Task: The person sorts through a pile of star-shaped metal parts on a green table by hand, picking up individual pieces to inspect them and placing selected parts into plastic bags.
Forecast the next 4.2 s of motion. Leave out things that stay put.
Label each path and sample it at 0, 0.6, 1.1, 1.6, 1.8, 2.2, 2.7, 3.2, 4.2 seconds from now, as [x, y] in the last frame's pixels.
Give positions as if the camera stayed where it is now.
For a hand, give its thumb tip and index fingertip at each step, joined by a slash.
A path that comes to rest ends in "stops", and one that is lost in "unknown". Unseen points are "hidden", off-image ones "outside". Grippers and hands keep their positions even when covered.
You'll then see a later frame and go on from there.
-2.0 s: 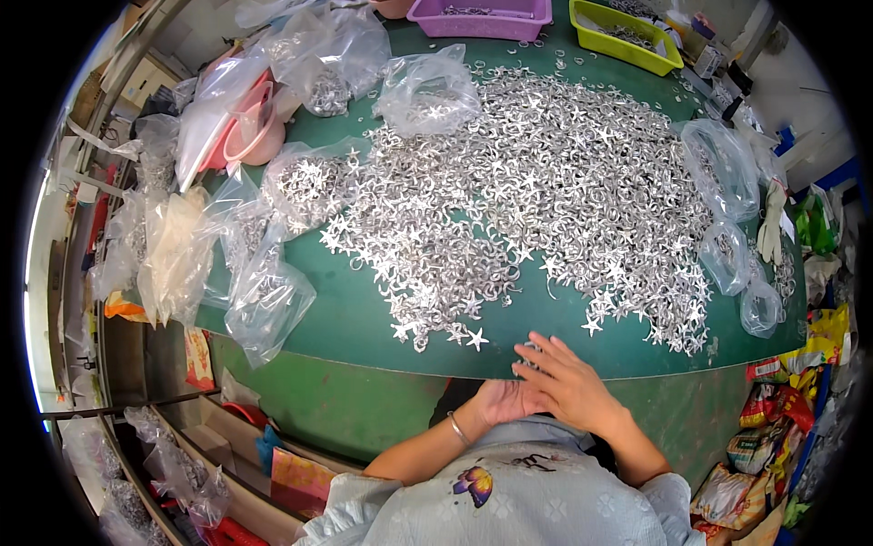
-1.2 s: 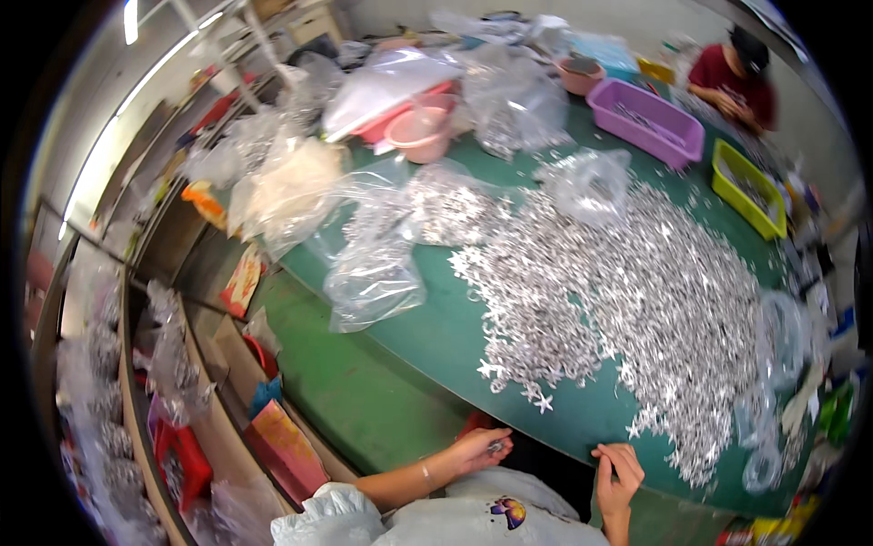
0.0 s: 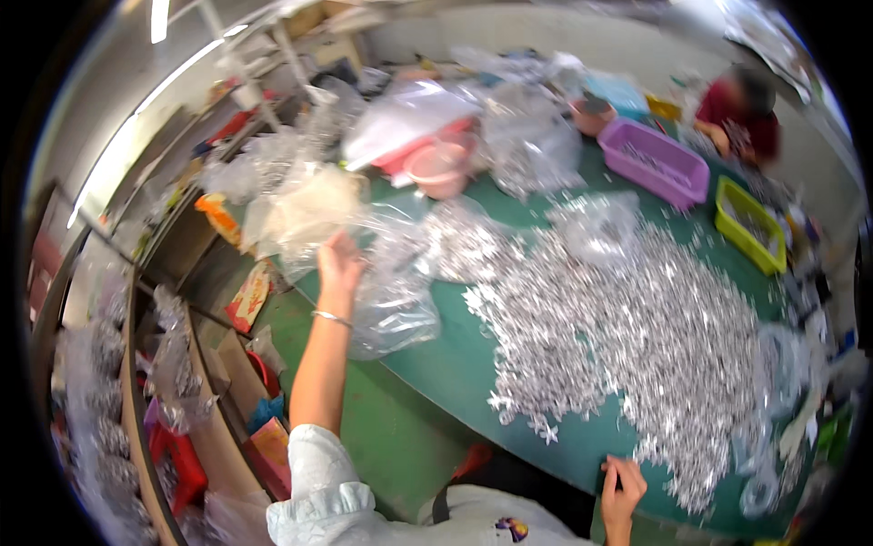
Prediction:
left hand: [344, 231]/[353, 227] [552, 437]/[561, 421] [535, 401]/[539, 380] [518, 388]/[528, 362] [503, 369]/[518, 349] [526, 409]/[540, 391] [541, 429]/[550, 417] [519, 395]/[526, 383] [551, 436]/[570, 420]
right hand: [613, 467]/[610, 462] [578, 422]/[584, 402] [603, 421]/[609, 398] [583, 452]/[588, 428] [584, 441]/[594, 414] [562, 453]/[571, 427] [570, 445]/[578, 422] [552, 445]/[562, 418] [579, 448]/[587, 425]

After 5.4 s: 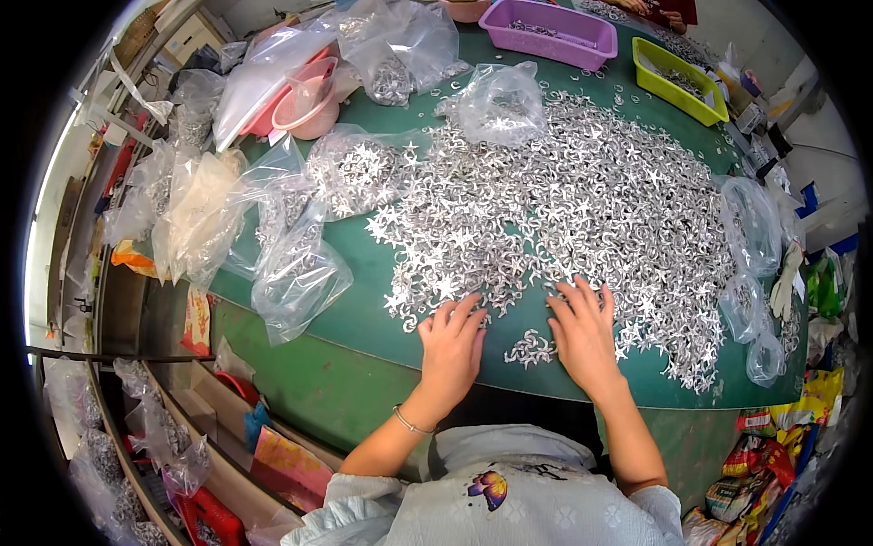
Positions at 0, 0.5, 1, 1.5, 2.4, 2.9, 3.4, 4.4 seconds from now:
handful of silver metal parts: [531, 351] [531, 351] [531, 351] [531, 351] [531, 351] [531, 351] [531, 351] [518, 367]
left hand: [482, 334]/[487, 310] [500, 347]/[514, 317] [496, 332]/[505, 313] [493, 321]/[507, 305] [489, 351]/[503, 315] [479, 332]/[505, 312] [475, 321]/[486, 309] [499, 366]/[536, 379]
right hand: [552, 323]/[549, 298] [546, 324]/[537, 301] [553, 338]/[549, 321] [570, 342]/[556, 327] [564, 340]/[534, 318] [575, 345]/[552, 335] [594, 347]/[571, 343] [518, 399]/[503, 372]

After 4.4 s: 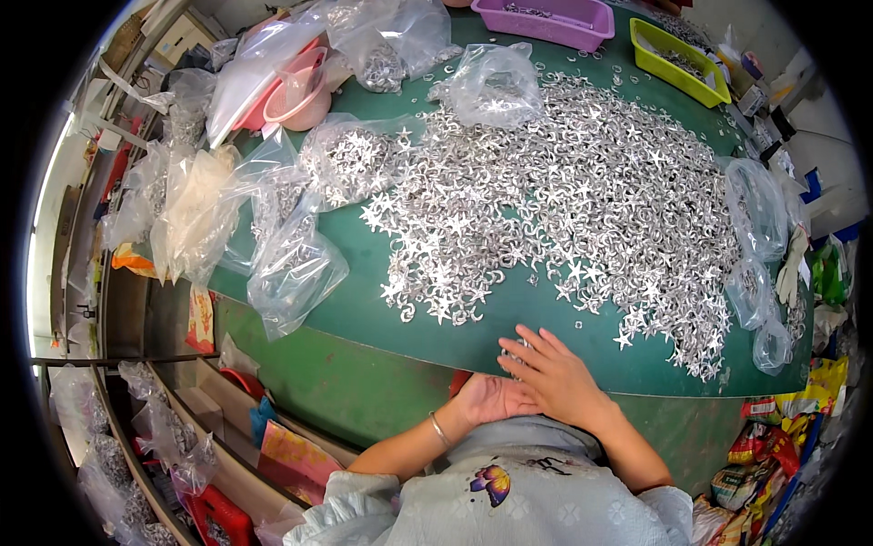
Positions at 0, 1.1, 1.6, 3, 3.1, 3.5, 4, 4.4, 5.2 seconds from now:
handful of silver metal parts: [520, 355] [247, 276] hidden hidden hidden hidden hidden hidden hidden
left hand: [500, 354]/[539, 367] [233, 263]/[238, 250] [221, 222]/[242, 214] [441, 302]/[464, 280] [460, 302]/[478, 276] [486, 310]/[496, 289] [503, 332]/[512, 314] [524, 345]/[532, 324] [483, 347]/[487, 335]
right hand: [520, 388]/[504, 361] [573, 347]/[562, 340] [566, 348]/[556, 341] [591, 311]/[590, 281] [587, 301]/[589, 270] [542, 324]/[533, 298] [556, 339]/[554, 318] [559, 328]/[555, 305] [549, 349]/[552, 311]

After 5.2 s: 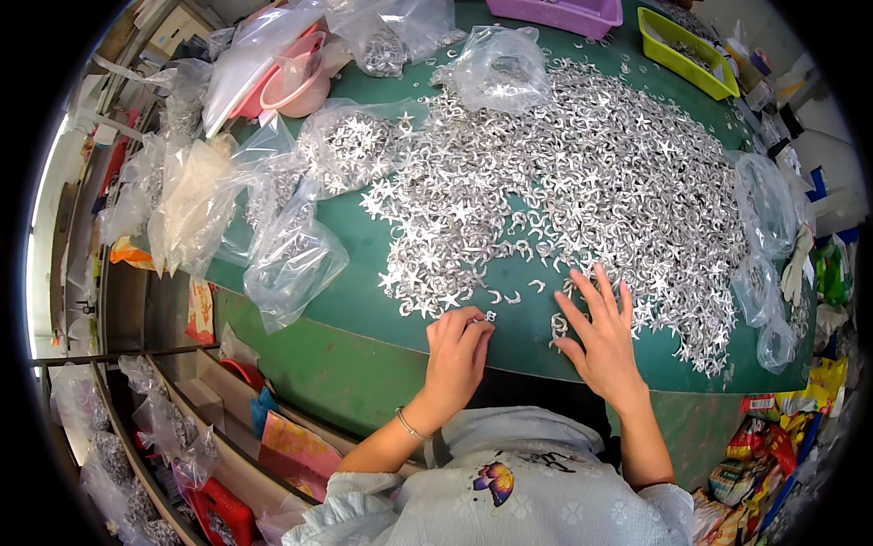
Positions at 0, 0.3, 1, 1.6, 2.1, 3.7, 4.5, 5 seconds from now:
left hand: [487, 339]/[492, 326] [488, 339]/[488, 314] [448, 327]/[459, 308] [505, 320]/[501, 294] [522, 343]/[543, 322] [504, 333]/[502, 314] [513, 278]/[534, 242] [499, 268]/[515, 221]
right hand: [554, 342]/[557, 303] [541, 338]/[545, 299] [540, 350]/[542, 315] [544, 303]/[558, 264] [541, 290]/[545, 253] [558, 337]/[561, 297] [585, 328]/[591, 292] [553, 310]/[558, 276]

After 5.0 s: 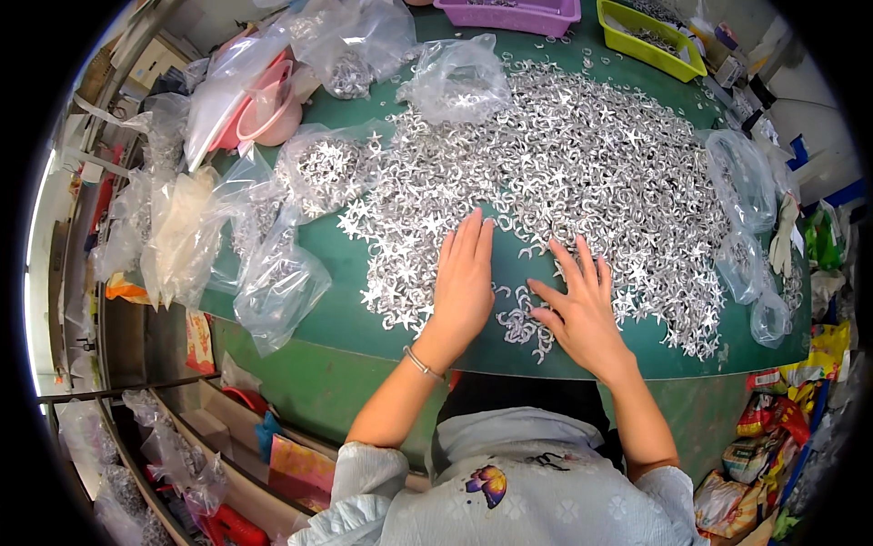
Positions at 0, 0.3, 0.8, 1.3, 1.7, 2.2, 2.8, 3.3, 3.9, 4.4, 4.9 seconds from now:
left hand: [478, 273]/[489, 225] [487, 288]/[503, 246] [470, 321]/[485, 287] [465, 320]/[476, 289] [473, 299]/[483, 269] [494, 310]/[497, 297] [499, 315]/[506, 298] [493, 328]/[511, 313] [499, 319]/[518, 290] [483, 306]/[504, 273] [493, 319]/[518, 291]
right hand: [534, 309]/[537, 275] [533, 296]/[535, 260] [538, 327]/[532, 290] [524, 300]/[518, 272] [525, 299]/[518, 272] [522, 302]/[516, 277] [551, 294]/[519, 276] [545, 298]/[514, 284] [564, 304]/[533, 285] [562, 306]/[529, 286] [568, 306]/[541, 290]

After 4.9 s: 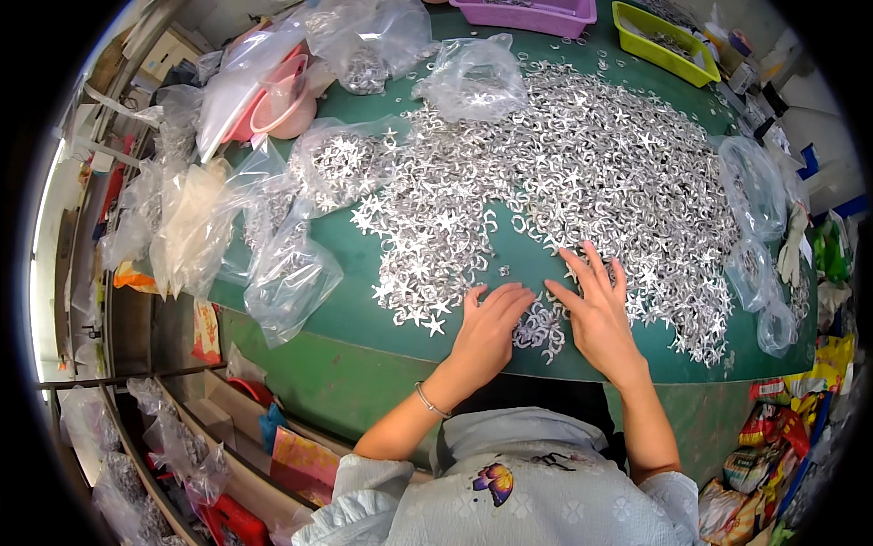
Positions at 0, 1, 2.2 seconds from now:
handful of silver crescent-shaped metal parts: [540, 325] [524, 328] [514, 385]
left hand: [503, 319]/[529, 292] [519, 338]/[567, 371] [509, 356]/[532, 360]
right hand: [577, 308]/[551, 291] [520, 360]/[503, 325] [522, 422]/[515, 405]

